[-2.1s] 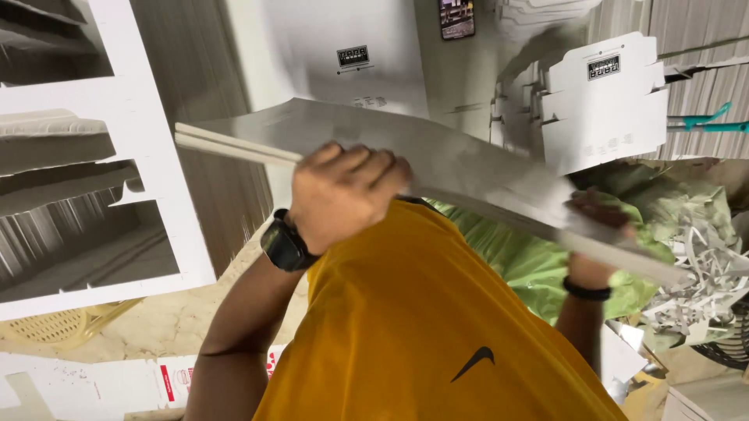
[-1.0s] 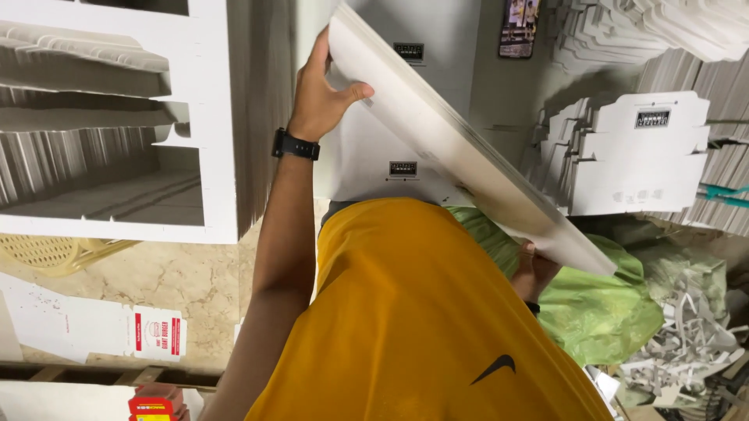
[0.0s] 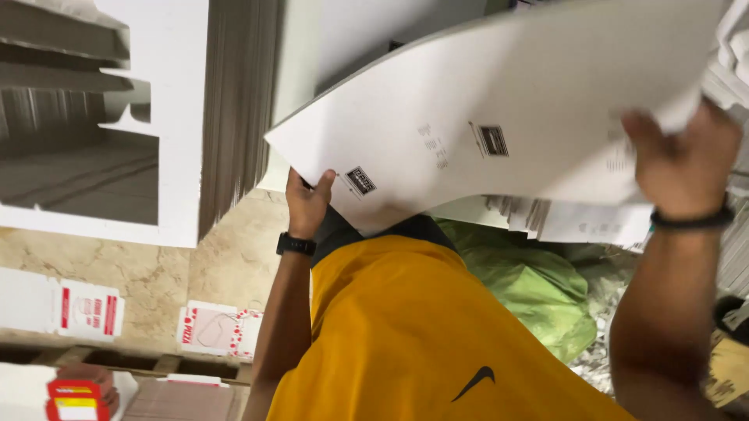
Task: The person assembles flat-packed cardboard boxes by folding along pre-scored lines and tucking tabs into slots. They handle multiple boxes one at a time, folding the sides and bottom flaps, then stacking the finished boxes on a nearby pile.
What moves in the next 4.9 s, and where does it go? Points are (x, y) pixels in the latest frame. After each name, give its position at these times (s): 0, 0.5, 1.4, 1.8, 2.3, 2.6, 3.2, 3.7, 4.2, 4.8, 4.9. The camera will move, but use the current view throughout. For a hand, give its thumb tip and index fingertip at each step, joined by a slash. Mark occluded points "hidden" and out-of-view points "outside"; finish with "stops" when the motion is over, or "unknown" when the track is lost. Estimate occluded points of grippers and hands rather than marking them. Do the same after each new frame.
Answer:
bunch of white die-cut cardboard sheets: (497, 123) (384, 110) (385, 117) (384, 106) (390, 92) (393, 94) (395, 95) (386, 93) stops
left hand: (330, 173)/(317, 163) (354, 202)/(337, 212) (367, 202)/(346, 215) (360, 207)/(351, 218) (390, 198)/(387, 174) (410, 206)/(437, 144) (406, 204)/(426, 138) (410, 205)/(422, 140) (411, 200)/(425, 137) stops
right hand: (619, 113)/(651, 78) (383, 93)/(385, 90) (374, 199)/(383, 205) (369, 203)/(387, 194) (434, 197)/(442, 211) (427, 202)/(434, 212) (419, 189)/(417, 206) (414, 193)/(414, 203) (417, 204)/(417, 210) (415, 189)/(417, 201) (415, 192)/(416, 202)

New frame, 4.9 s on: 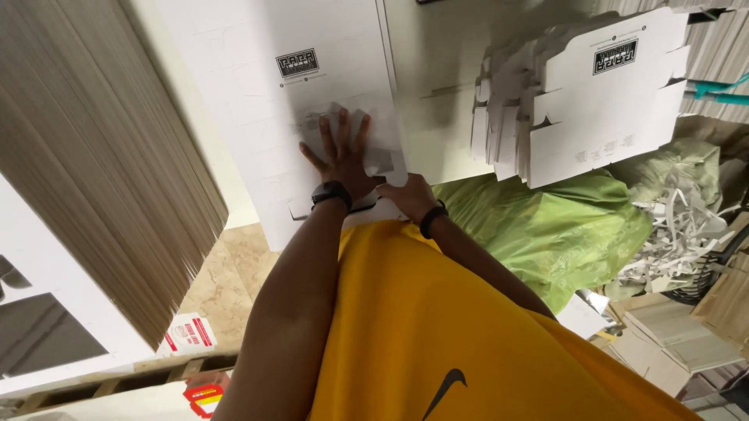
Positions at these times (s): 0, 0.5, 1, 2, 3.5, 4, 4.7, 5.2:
bunch of white die-cut cardboard sheets: (302, 84) (305, 94) (305, 91) (323, 103) (323, 105) (325, 115) stops
left hand: (383, 182)/(367, 117) (375, 191)/(366, 126) (310, 147)/(283, 119) (276, 154)/(256, 143) (281, 194)/(264, 183) (310, 221)/(291, 213) (326, 211)/(297, 223) (325, 206)/(295, 216)
right hand: (373, 187)/(382, 192) (366, 194)/(372, 199) (373, 166)/(397, 169) (306, 159)/(318, 170) (284, 166)/(296, 183) (313, 218)/(332, 226) (314, 216)/(334, 217) (316, 214)/(334, 220)

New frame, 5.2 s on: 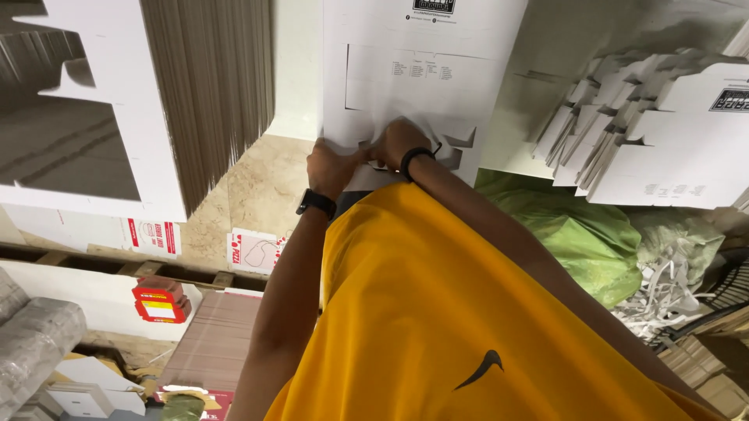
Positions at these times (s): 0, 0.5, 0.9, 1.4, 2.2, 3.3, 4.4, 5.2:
left hand: (380, 148)/(341, 148) (379, 149)/(333, 149) (358, 121)/(320, 106) (353, 96)/(329, 96) (349, 107)/(324, 106) (341, 115)/(340, 110) (349, 119)/(324, 101) (347, 121)/(338, 111)
right hand: (365, 154)/(380, 166) (386, 170)/(382, 167) (376, 125)/(383, 143) (349, 102)/(367, 125) (352, 98)/(363, 119) (360, 126)/(367, 146) (359, 132)/(369, 142) (356, 130)/(368, 147)

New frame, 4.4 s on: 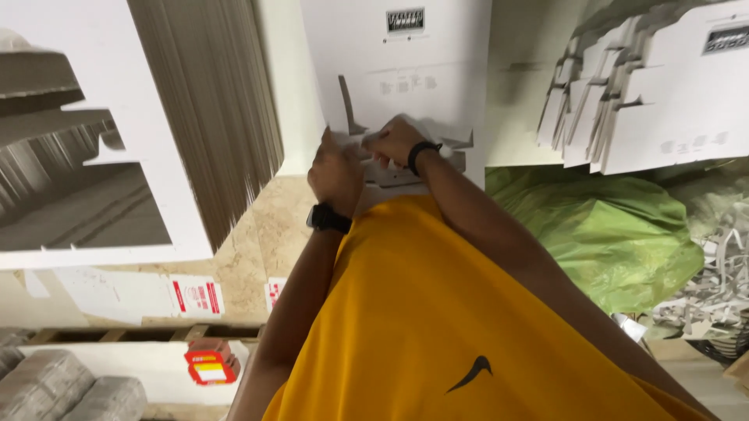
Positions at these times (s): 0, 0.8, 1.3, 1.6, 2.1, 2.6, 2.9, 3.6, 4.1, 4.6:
right hand: (366, 153)/(377, 161) (363, 152)/(377, 165) (367, 157)/(375, 164) (357, 156)/(374, 165) (365, 153)/(375, 163) (354, 118)/(365, 136) (360, 116)/(372, 134) (357, 119)/(367, 151) (350, 122)/(365, 150) (364, 129)/(374, 155)

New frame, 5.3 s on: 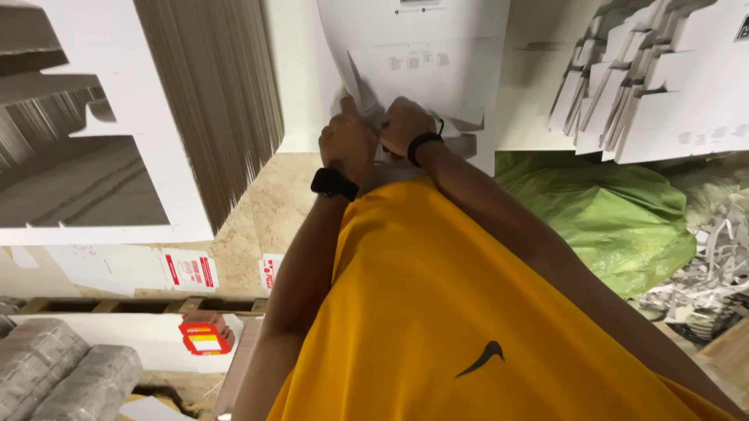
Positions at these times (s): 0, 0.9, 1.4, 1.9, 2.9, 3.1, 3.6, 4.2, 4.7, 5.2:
bunch of white die-cut cardboard sheets: (414, 47) (412, 28) (413, 24) (410, 31) (415, 25) (411, 25) (412, 31) stops
left hand: (360, 124)/(348, 108) (371, 127)/(347, 114) (374, 135)/(336, 123) (356, 126)/(322, 109) (368, 106)/(354, 104) (365, 101)/(335, 93) (362, 98)/(334, 105) (366, 97)/(340, 112) (365, 103)/(352, 115) (366, 124)/(340, 114)
right hand: (375, 129)/(389, 127) (375, 123)/(384, 142) (367, 140)/(382, 148) (373, 131)/(382, 143) (369, 106)/(380, 116) (355, 101)/(371, 123) (353, 130)/(384, 147) (361, 129)/(387, 146) (377, 140)/(392, 146) (374, 124)/(383, 140)

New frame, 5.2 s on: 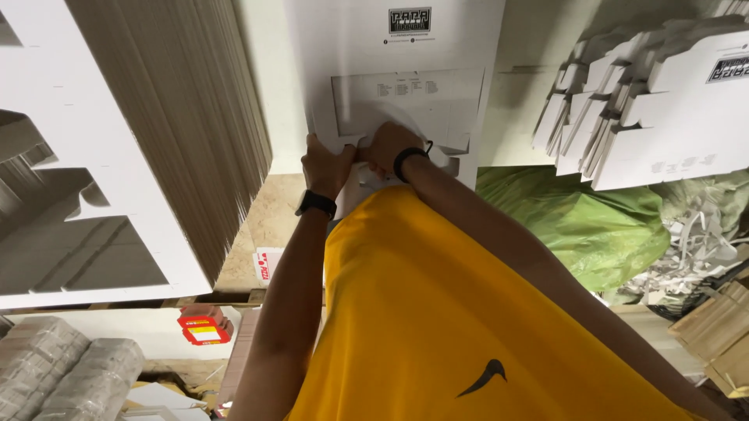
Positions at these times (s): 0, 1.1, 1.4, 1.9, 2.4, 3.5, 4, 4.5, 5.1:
bunch of white die-cut cardboard sheets: (400, 64) (396, 53) (396, 50) (394, 44) (399, 62) stops
left hand: (354, 153)/(328, 140) (348, 148)/(324, 142) (355, 152)/(330, 143) (353, 145)/(325, 132) (352, 145)/(324, 121) (358, 156)/(337, 132) (349, 130)/(332, 129) (351, 142)/(325, 132) (357, 155)/(315, 136)
right hand: (362, 156)/(371, 172) (363, 156)/(372, 166) (367, 151)/(373, 167) (347, 146)/(371, 167) (355, 151)/(369, 166) (358, 136)/(374, 142) (355, 153)/(371, 166) (362, 157)/(368, 168) (354, 152)/(371, 165)

